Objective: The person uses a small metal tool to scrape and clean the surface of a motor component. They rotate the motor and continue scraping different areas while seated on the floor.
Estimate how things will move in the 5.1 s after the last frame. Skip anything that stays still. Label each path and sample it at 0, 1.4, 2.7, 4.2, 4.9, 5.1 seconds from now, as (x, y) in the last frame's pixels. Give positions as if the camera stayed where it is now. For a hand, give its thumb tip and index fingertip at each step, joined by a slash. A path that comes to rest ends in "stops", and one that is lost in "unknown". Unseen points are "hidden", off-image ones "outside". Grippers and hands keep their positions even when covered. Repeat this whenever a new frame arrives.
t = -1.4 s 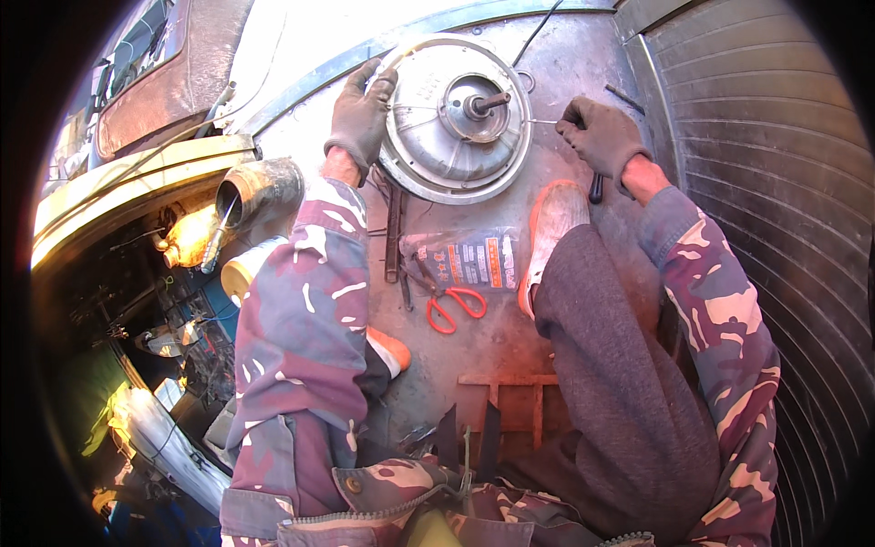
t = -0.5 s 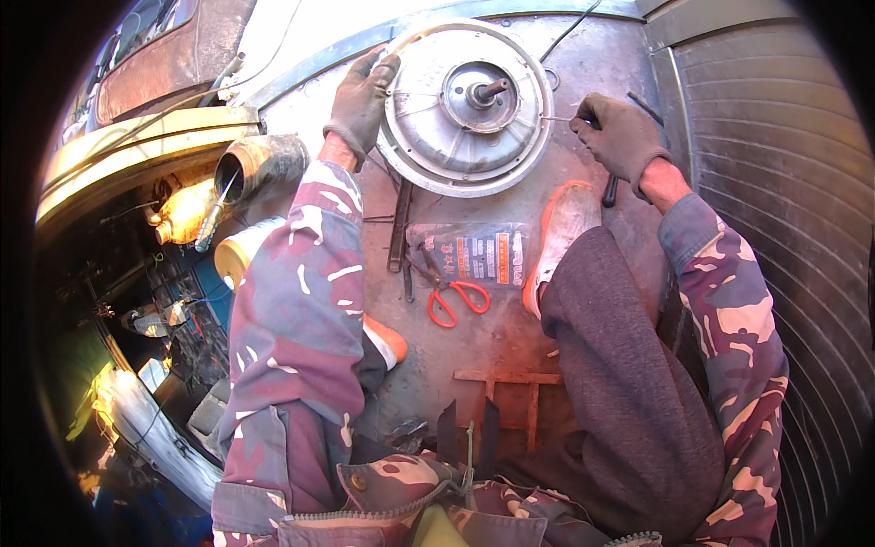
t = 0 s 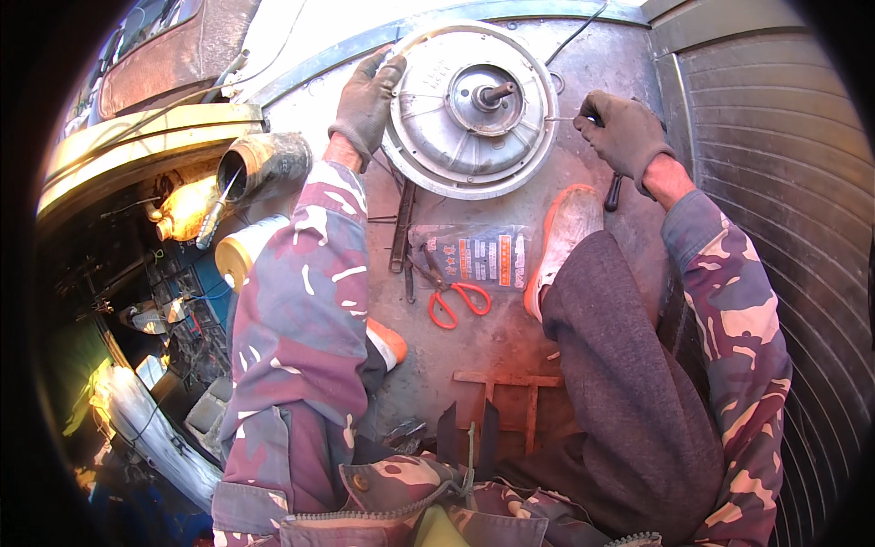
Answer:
small metal hex key: (567, 118) (553, 92) (545, 81) (551, 87) (547, 89) (557, 100)
left hand: (397, 59)/(395, 54) (373, 71)/(372, 69) (373, 75)/(372, 74) (380, 73)/(374, 69) stops
right hand: (580, 121)/(590, 116) (565, 106)/(560, 82) (552, 81)/(561, 93) (559, 79)/(574, 87) (554, 89)/(570, 80) (557, 74)/(570, 90)

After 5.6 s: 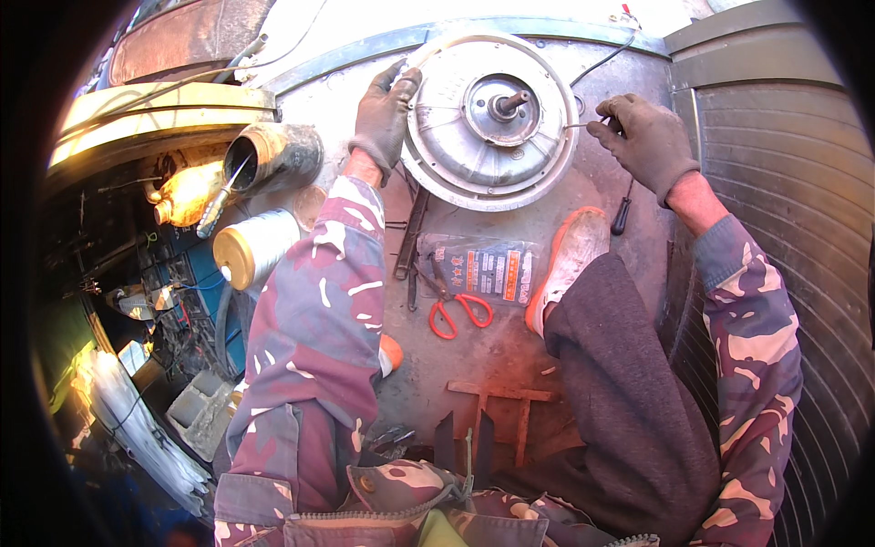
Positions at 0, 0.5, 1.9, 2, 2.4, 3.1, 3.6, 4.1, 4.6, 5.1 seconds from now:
small metal hex key: (584, 124) (578, 124) (571, 108) (571, 107) (576, 116) (583, 125) stops
left hand: (415, 76)/(406, 68) (412, 77)/(404, 70) (396, 84)/(391, 81) (396, 83)/(391, 81) (404, 78)/(397, 75) (417, 72)/(404, 70) (419, 69)/(407, 67) (409, 71)/(404, 71) (419, 73)/(409, 69) (416, 72)/(407, 70)
right hand: (590, 124)/(605, 110) (583, 123)/(595, 124) (583, 106)/(602, 96) (584, 106)/(604, 99) (584, 109)/(600, 115) (592, 102)/(596, 130) (589, 124)/(598, 136) (587, 129)/(593, 113) (589, 114)/(601, 108) (582, 126)/(589, 143)

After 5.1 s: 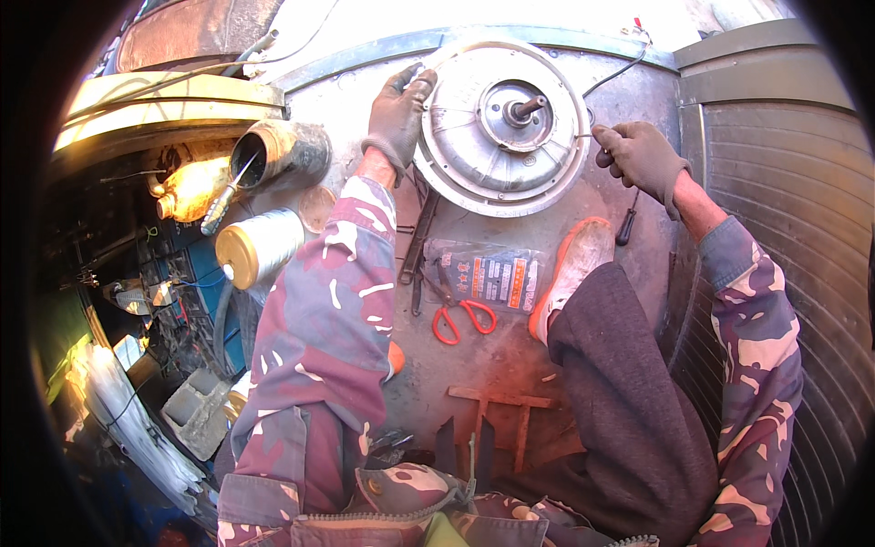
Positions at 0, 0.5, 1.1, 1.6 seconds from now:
right hand: (592, 136)/(599, 153) (593, 132)/(605, 125) (599, 130)/(617, 124) (599, 146)/(606, 129)

